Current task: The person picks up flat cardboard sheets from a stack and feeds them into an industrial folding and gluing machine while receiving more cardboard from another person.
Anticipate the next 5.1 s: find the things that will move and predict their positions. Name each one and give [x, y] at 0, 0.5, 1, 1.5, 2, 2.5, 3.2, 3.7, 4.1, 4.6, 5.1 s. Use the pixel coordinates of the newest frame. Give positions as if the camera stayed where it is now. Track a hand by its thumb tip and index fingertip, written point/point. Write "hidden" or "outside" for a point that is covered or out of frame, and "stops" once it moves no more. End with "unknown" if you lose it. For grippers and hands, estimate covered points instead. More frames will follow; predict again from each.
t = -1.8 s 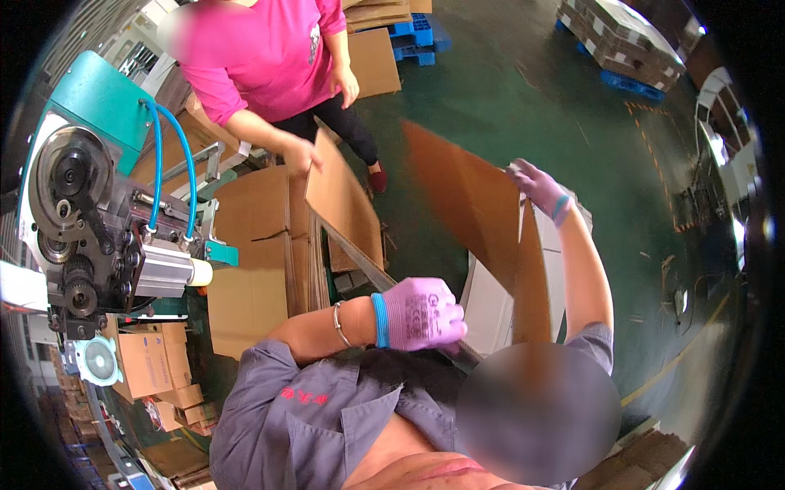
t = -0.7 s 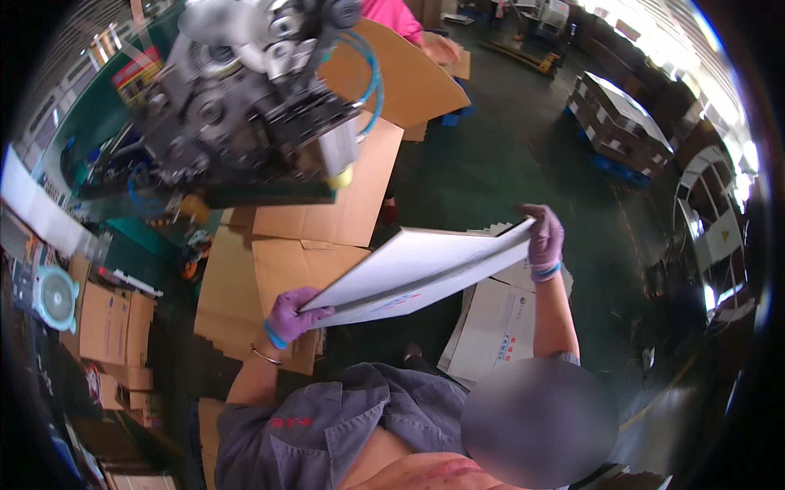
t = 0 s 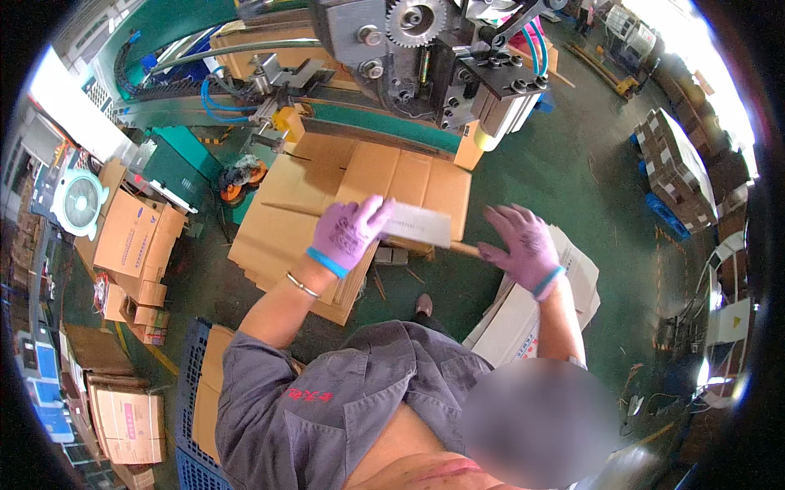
white and brown cardboard carton: [411, 220] [492, 181] [519, 150] [455, 197] [452, 194] [454, 181] [461, 193] [573, 300] [552, 302] stops
white and brown cardboard carton: [288, 227] [288, 227] [288, 227] [288, 227] [288, 227] [288, 227] [288, 227] [288, 227] [288, 227] [264, 213] [225, 162]
left hand: [374, 226]/[390, 202] [389, 149]/[390, 126] [355, 147]/[348, 122] [348, 145]/[342, 120] [370, 135]/[373, 115] [370, 133]/[366, 110] [351, 221]/[348, 209] [512, 321]/[520, 298] [355, 289]/[339, 290] [329, 295]/[333, 302] [346, 269]/[346, 275]
right hand: [486, 244]/[490, 209] [610, 148]/[580, 143] [568, 132]/[560, 119] [565, 151]/[560, 137] [555, 165]/[559, 152] [552, 155]/[553, 147] [567, 246]/[576, 242] [599, 335]/[615, 333] [471, 341]/[472, 328] [454, 317]/[458, 309] [360, 264]/[348, 235]

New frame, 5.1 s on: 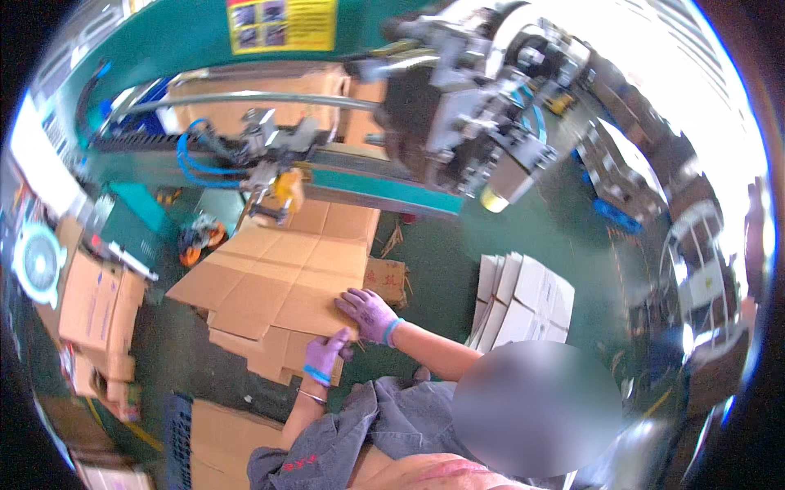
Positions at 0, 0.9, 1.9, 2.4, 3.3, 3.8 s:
white and brown cardboard carton: [294, 269] [412, 282] [506, 221] [469, 228] [441, 233] [463, 234]
left hand: [347, 335]/[348, 341] [342, 304]/[333, 272] [349, 218]/[341, 192] [370, 212]/[369, 189] [372, 199]/[370, 172] [392, 227]/[379, 203]
right hand: [357, 326]/[340, 300] [447, 320]/[442, 301] [534, 173]/[526, 167] [558, 185]/[545, 178] [530, 215]/[534, 204] [564, 216]/[566, 206]

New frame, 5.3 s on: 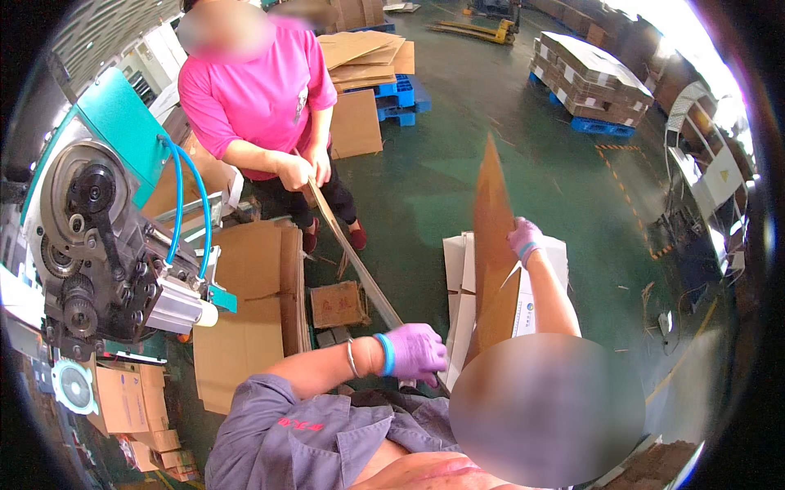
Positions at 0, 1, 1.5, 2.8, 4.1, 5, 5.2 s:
white and brown cardboard carton: [485, 312] [339, 325] [283, 343] [320, 320] [333, 287] [343, 274] [321, 258]
left hand: [436, 383]/[439, 367] [231, 385]/[212, 370] [222, 390]/[212, 370] [183, 315]/[170, 297] [194, 298]/[183, 278] [240, 341]/[222, 324] [223, 321]/[216, 312]
right hand: [510, 235]/[513, 226] [397, 293]/[395, 298] [272, 383]/[261, 356] [342, 204]/[339, 193] [342, 272]/[315, 241] [470, 256]/[468, 232] [396, 296]/[397, 277]

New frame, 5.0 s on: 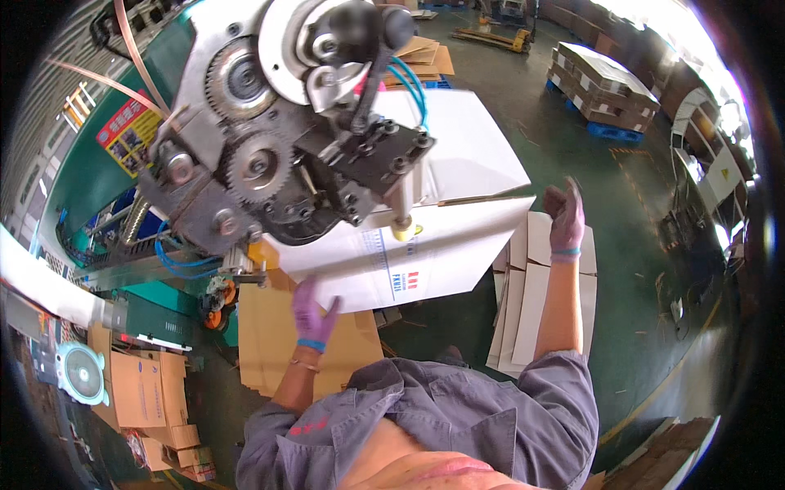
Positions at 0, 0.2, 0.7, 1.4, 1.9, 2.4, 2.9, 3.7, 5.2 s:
white and brown cardboard carton: [411, 245] [385, 232] [535, 261] [559, 270] stops
white and brown cardboard carton: [294, 337] [294, 337] [294, 337] [300, 319] [227, 383] [264, 370] [335, 282] [441, 231] [354, 264]
left hand: [335, 296]/[316, 277] [297, 286]/[286, 278] [482, 315]/[469, 299] [372, 371]/[375, 381] [370, 376]/[369, 367] [299, 346]/[290, 335] [330, 312]/[311, 281] [282, 261]/[263, 240] [305, 246]/[289, 229]
right hand: [566, 192]/[557, 180] [501, 236]/[498, 223] [632, 255]/[634, 252] [500, 345]/[498, 339] [378, 330]/[362, 320] [429, 335]/[410, 321] [459, 280]/[453, 272] [482, 145]/[464, 143] [505, 219]/[493, 211]

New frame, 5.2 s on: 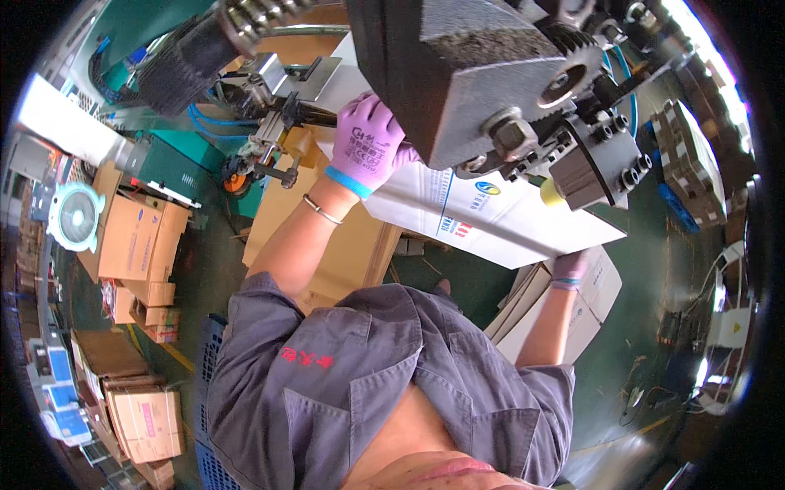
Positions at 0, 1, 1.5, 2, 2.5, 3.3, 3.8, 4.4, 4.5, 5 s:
white and brown cardboard carton: [478, 214] [477, 211] [459, 207] [461, 175] [463, 184] [453, 170] [459, 196] [459, 211] [466, 211] [471, 215]
left hand: [404, 156]/[394, 130] [406, 145]/[408, 113] [399, 173]/[381, 139] [381, 199]/[370, 195] [375, 203]/[379, 209] [344, 201]/[340, 198] [403, 190]/[381, 143] [408, 151]/[392, 111] [406, 150]/[393, 113] [398, 142]/[392, 114]
right hand: [587, 233]/[578, 217] [606, 204]/[608, 177] [618, 191]/[608, 182] [643, 184]/[628, 173] [634, 162]/[621, 151] [628, 188]/[614, 173] [626, 192]/[610, 182] [600, 205]/[602, 184] [602, 205]/[603, 182] [604, 208]/[605, 189]

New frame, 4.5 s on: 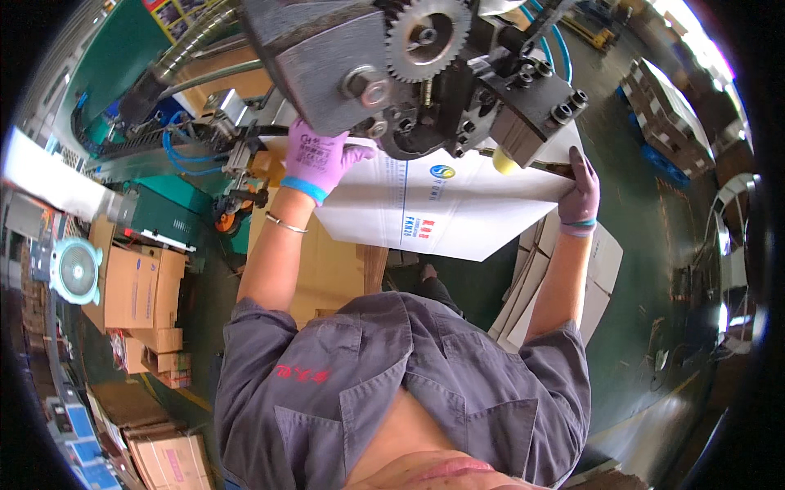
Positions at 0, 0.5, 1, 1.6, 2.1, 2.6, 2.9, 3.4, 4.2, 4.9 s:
white and brown cardboard carton: [435, 202] [440, 204] [486, 190] [530, 260] [601, 248] [537, 217] [574, 156] [455, 285] [433, 229] [505, 151]
left hand: [368, 155]/[351, 124] [359, 149]/[350, 125] [360, 222]/[346, 199] [544, 236]/[544, 220] [590, 308]/[600, 303] [582, 169]/[568, 152] [551, 159]/[542, 161] [378, 300]/[360, 288] [409, 220]/[415, 171] [350, 185]/[340, 155]
right hand: [573, 170]/[568, 147] [575, 172]/[571, 152] [634, 186]/[624, 171] [572, 319]/[572, 317] [602, 207]/[600, 202] [597, 190]/[599, 170] [568, 247]/[571, 231] [549, 235]/[534, 233] [553, 238]/[552, 226] [567, 84]/[547, 80]

